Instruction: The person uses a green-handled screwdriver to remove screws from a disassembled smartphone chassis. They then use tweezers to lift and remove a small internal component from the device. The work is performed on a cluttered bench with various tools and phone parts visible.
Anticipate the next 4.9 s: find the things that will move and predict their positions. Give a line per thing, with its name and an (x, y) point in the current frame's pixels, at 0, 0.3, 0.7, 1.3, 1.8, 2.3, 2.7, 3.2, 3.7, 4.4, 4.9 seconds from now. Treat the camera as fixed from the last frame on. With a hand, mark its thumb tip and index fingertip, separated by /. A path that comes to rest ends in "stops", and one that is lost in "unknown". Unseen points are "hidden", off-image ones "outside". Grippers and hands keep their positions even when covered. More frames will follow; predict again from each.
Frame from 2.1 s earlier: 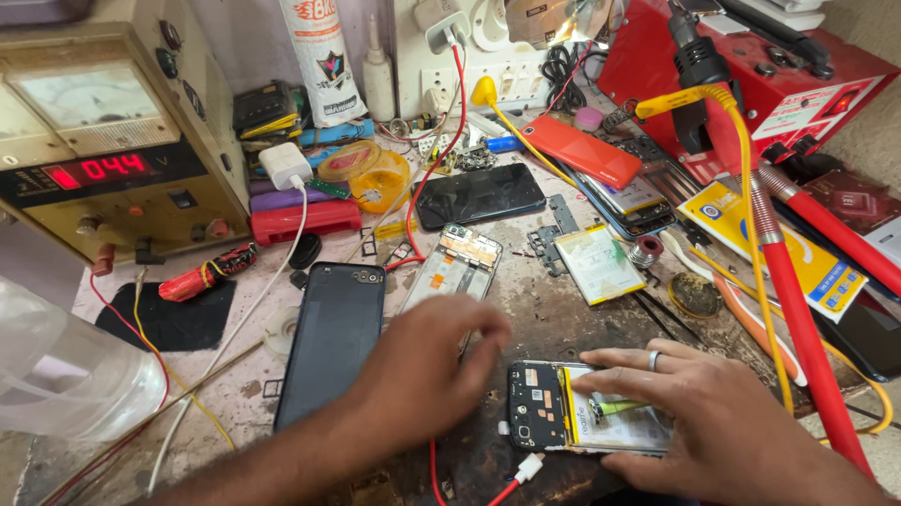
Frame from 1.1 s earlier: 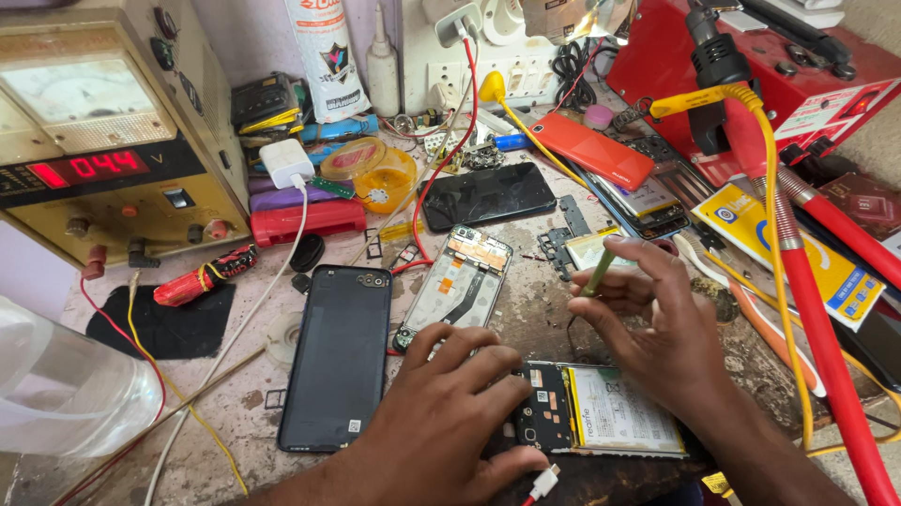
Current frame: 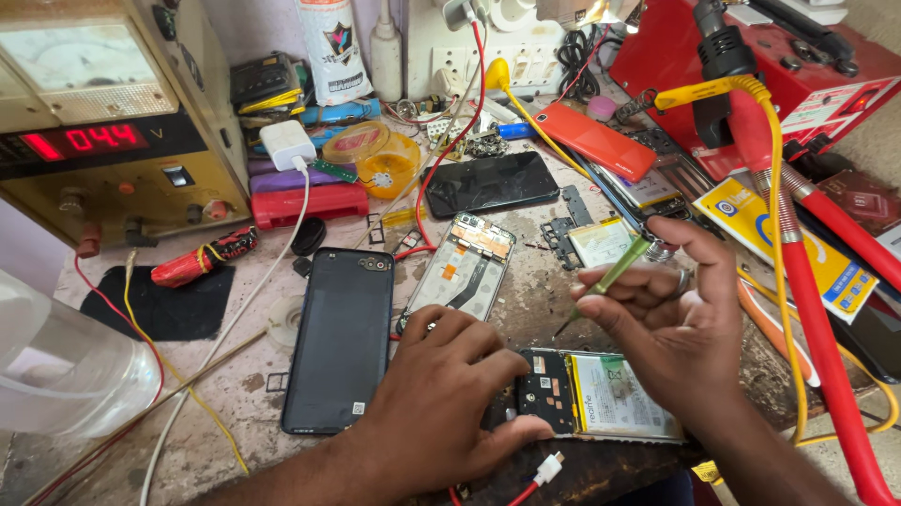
green-handled screwdriver: (611, 275) (586, 279) (572, 285) (540, 320) (556, 300) (560, 296) (559, 296) (562, 295) (563, 293) (559, 287) (547, 293)
open phone chassis with yellow-edged battery: (605, 396) (596, 397) (592, 397) (580, 399) (592, 398) (592, 397) (590, 397) (588, 397) (589, 398) (586, 396) (581, 396)
left hand: (543, 439)/(515, 375) (541, 442)/(516, 387) (543, 442)/(516, 388) (550, 453)/(528, 366) (546, 439)/(528, 359) (538, 431)/(527, 356) (538, 432)/(527, 356) (540, 434)/(528, 356) (541, 437)/(530, 368) (540, 435)/(520, 390) (539, 437)/(501, 408)
right hand: (592, 305)/(647, 232) (567, 312)/(616, 239) (554, 317)/(602, 246) (544, 342)/(567, 292) (547, 322)/(582, 268) (552, 321)/(586, 264) (550, 323)/(587, 273) (548, 325)/(585, 270) (554, 325)/(591, 270) (543, 322)/(580, 259) (535, 325)/(572, 264)

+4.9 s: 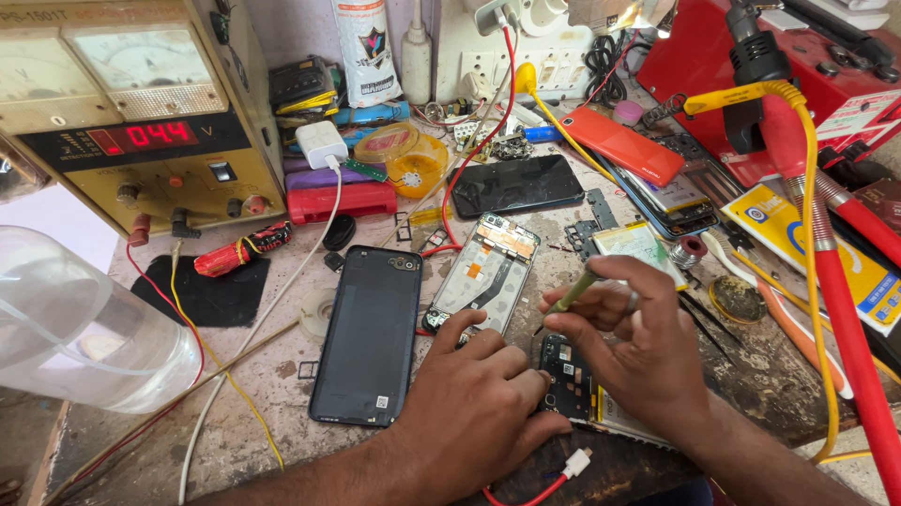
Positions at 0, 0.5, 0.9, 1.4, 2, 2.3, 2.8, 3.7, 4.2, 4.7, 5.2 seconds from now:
green-handled screwdriver: (573, 292) (613, 291) (615, 290) (613, 293) (600, 315) (599, 323) (600, 312) (588, 330) (648, 243) (618, 265) (622, 291)
open phone chassis with yellow-edged battery: (602, 398) (617, 396) (616, 397) (616, 398) (611, 401) (615, 398) (607, 397) (591, 397) (624, 395) stops
left hand: (561, 435)/(524, 405) (564, 433)/(525, 398) (564, 436)/(525, 401) (564, 438)/(524, 400) (562, 436)/(526, 395) (560, 435)/(526, 393) (560, 438)/(547, 385) (561, 436)/(545, 383) (564, 437)/(543, 379) (565, 444)/(534, 335) (563, 443)/(533, 333)
right hand: (559, 325)/(600, 264) (596, 326)/(645, 251) (596, 323)/(648, 248) (596, 326)/(644, 251) (581, 347)/(628, 280) (593, 346)/(626, 300) (577, 340)/(611, 281) (577, 361)/(621, 306) (628, 270)/(693, 203) (603, 294)/(648, 232) (610, 328)/(658, 242)

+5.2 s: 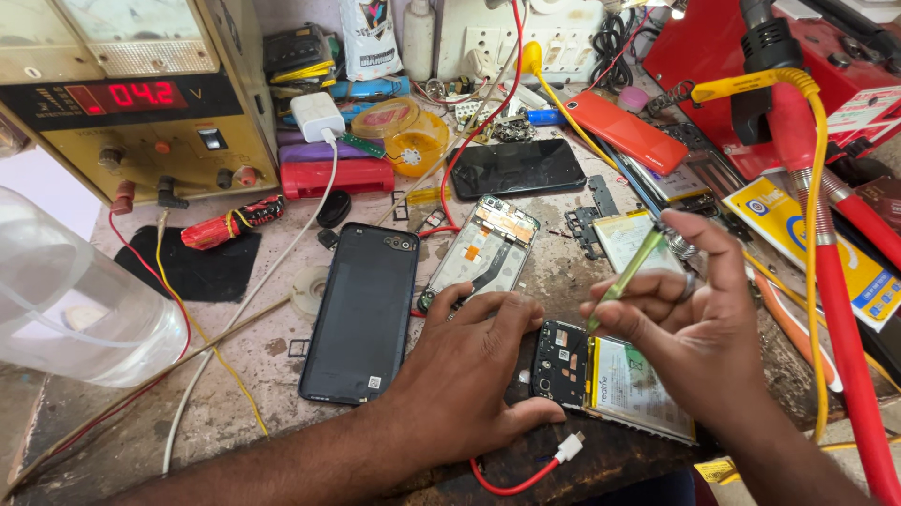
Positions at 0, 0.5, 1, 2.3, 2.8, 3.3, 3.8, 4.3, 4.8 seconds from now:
green-handled screwdriver: (625, 277) (590, 283) (590, 282) (591, 283) (601, 280) (598, 288) (587, 314) (594, 327) (586, 311)
open phone chassis with yellow-edged battery: (618, 381) (603, 387) (602, 386) (604, 388) (605, 386) (597, 389) (588, 392) (601, 386) (591, 378)
left hand: (560, 426)/(534, 316) (555, 427)/(532, 308) (555, 428)/(536, 313) (556, 429)/(540, 326) (555, 429)/(532, 367) (556, 430)/(526, 365) (555, 433)/(523, 372) (555, 422)/(537, 324) (553, 416)/(536, 311)
right hand: (611, 314)/(663, 229) (574, 323)/(619, 238) (574, 321)/(619, 238) (572, 318)/(618, 238) (577, 314)/(631, 237) (571, 332)/(630, 250) (568, 346)/(617, 278) (578, 350)/(630, 303) (575, 347)/(627, 295)

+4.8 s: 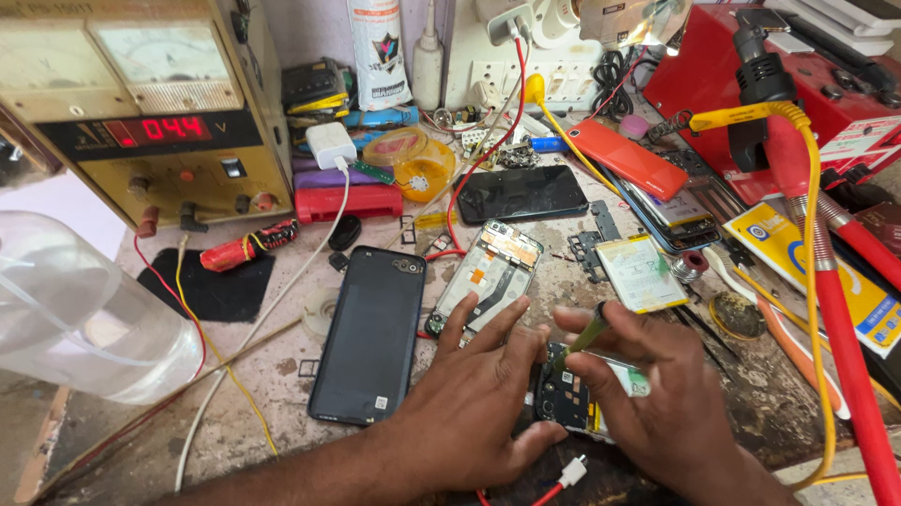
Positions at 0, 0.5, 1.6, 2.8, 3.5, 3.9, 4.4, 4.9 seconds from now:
green-handled screwdriver: (586, 335) (579, 354) (637, 244) (633, 246) (575, 319) (574, 321) (579, 328) (583, 347)
open phone chassis with yellow-edged battery: (591, 401) (615, 400) (626, 410) (622, 406) (602, 421) (601, 421) (587, 416) (584, 418)
left hand: (555, 439)/(538, 334) (554, 440)/(542, 333) (559, 445)/(532, 337) (557, 440)/(526, 327) (551, 448)/(521, 318) stops
right hand: (575, 370)/(624, 319) (567, 383)/(616, 330) (615, 270)/(671, 213) (607, 278)/(666, 208) (562, 359)/(592, 278) (561, 360)/(595, 276) (561, 376)/(606, 289) (570, 393)/(610, 319)

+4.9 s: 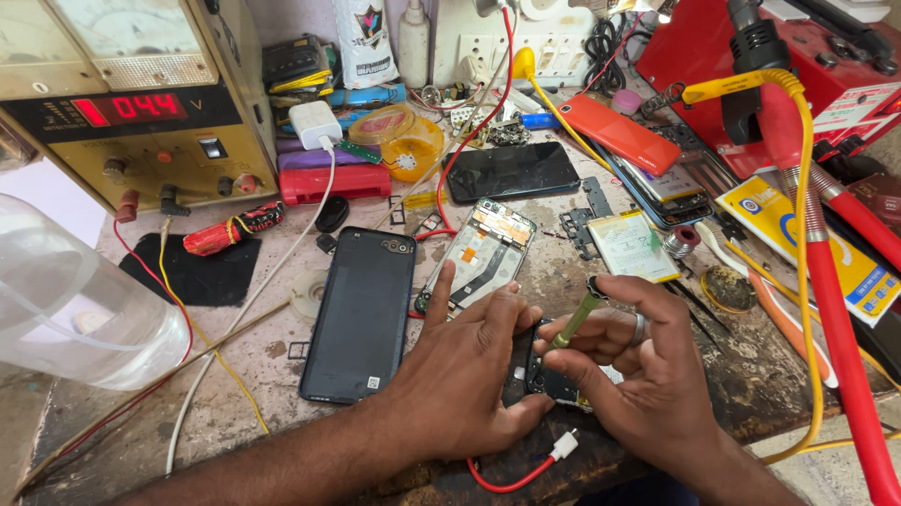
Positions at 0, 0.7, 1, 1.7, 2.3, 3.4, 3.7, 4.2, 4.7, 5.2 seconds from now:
green-handled screwdriver: (576, 319) (566, 349) (574, 341) (569, 349) (566, 365) (621, 171) (619, 172) (635, 168) (616, 236) (608, 256)
open phone chassis with yellow-edged battery: (577, 389) (583, 381) (611, 377) (608, 383) (608, 388) (620, 375) (619, 373) (618, 373) (611, 376) (611, 376)
left hand: (541, 413)/(513, 293) (542, 412)/(512, 293) (544, 409)/(526, 305) (547, 408)/(527, 306) (538, 400)/(529, 305) (548, 407)/(529, 305) (549, 406)/(528, 306) (546, 405)/(528, 305) (549, 361)/(540, 298) (539, 350)/(531, 339)
right hand: (563, 365)/(603, 290) (574, 373)/(603, 325) (553, 370)/(603, 323) (558, 378)/(605, 324) (546, 386)/(604, 352) (595, 197)/(649, 137) (593, 200)/(643, 143) (604, 200)/(663, 141) (606, 261)/(659, 187) (583, 294)/(652, 209)

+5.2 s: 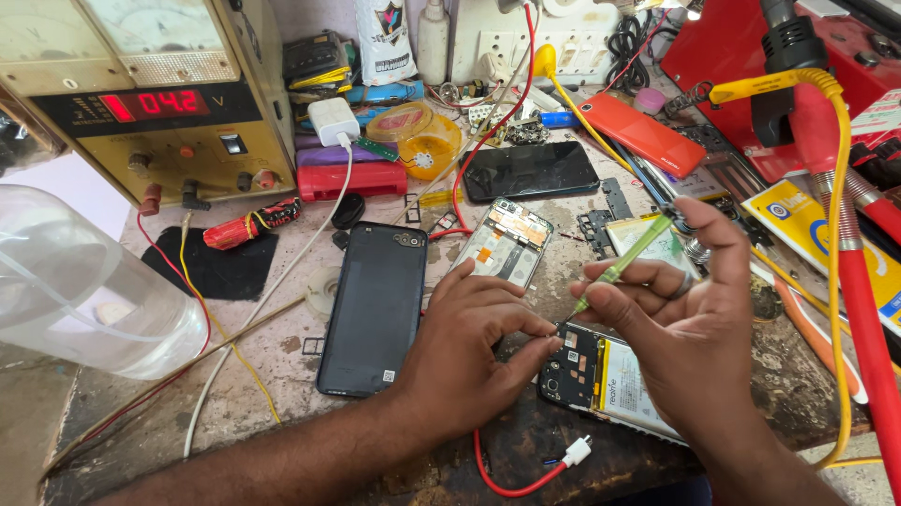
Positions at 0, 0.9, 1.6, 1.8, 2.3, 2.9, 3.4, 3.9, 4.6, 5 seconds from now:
green-handled screwdriver: (625, 259) (617, 292) (626, 284) (612, 282) (588, 292) (580, 296) (588, 299) (593, 291) (591, 301) (649, 154)
open phone chassis with yellow-edged battery: (622, 385) (609, 388) (614, 388) (614, 388) (606, 388) (603, 384) (606, 388) (606, 386) (608, 387) (634, 387)
left hand: (551, 353)/(544, 342) (550, 360)/(538, 352) (542, 362)/(556, 279) (527, 374)/(532, 254) (576, 429)/(546, 274) (571, 424)/(525, 258) (572, 427)/(538, 278) (573, 426)/(529, 264) stops
right hand: (599, 297)/(673, 212) (587, 333)/(665, 260) (594, 322)/(668, 252) (592, 321)/(648, 249) (582, 330)/(621, 263) (572, 315)/(613, 261) (573, 329)/(621, 276) (578, 330)/(619, 275) (581, 328)/(628, 268) (619, 190)/(685, 124)

